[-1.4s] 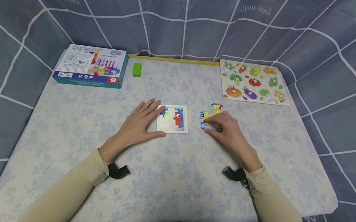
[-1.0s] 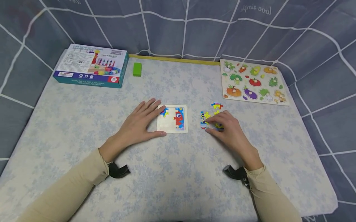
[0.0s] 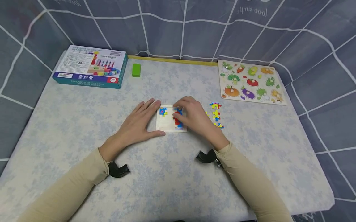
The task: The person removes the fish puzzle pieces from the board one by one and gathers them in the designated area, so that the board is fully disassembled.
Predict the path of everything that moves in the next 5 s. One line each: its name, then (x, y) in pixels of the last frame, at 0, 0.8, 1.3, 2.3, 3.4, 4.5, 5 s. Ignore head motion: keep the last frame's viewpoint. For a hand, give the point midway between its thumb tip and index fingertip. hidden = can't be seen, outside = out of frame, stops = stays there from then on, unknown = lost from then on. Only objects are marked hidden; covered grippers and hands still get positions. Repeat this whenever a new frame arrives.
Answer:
blue and yellow corner puzzle piece: (164, 112) (163, 112) (163, 115) (164, 114) (200, 103) stops
right hand: (173, 112) (164, 112) (163, 114) (162, 115) (199, 98) (198, 103) (189, 103)

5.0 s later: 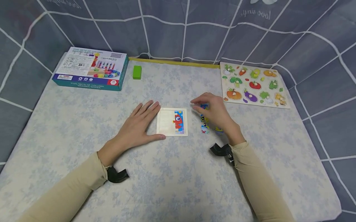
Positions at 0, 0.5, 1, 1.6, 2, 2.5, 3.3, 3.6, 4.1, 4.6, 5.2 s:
red fish-eye puzzle piece: (178, 120) (178, 120) (179, 120) (180, 120) (180, 120) (180, 120) (188, 115) (215, 115) (231, 119) stops
right hand: (190, 105) (171, 122) (172, 124) (173, 125) (173, 124) (173, 121) (182, 119) (208, 118) (225, 120) (229, 120) (199, 118)

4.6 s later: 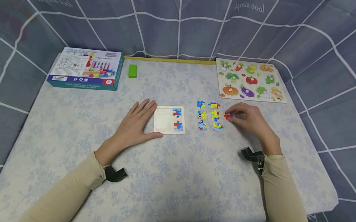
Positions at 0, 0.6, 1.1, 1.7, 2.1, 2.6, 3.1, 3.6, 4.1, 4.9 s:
red and pale blue corner puzzle piece: (178, 126) (178, 126) (178, 126) (178, 126) (178, 126) (178, 126) (208, 121) (230, 125) stops
right hand: (226, 116) (196, 115) (175, 127) (175, 128) (175, 128) (175, 125) (207, 117) (230, 122) stops

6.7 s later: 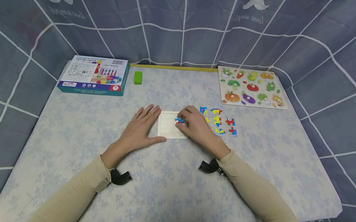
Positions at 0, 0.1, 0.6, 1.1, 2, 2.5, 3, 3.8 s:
bright blue and red corner puzzle piece: (180, 121) (180, 121) (182, 121) (184, 121) (215, 112) (230, 111) stops
right hand: (175, 122) (175, 123) (176, 125) (178, 124) (214, 108) (230, 107) (229, 111) (229, 111)

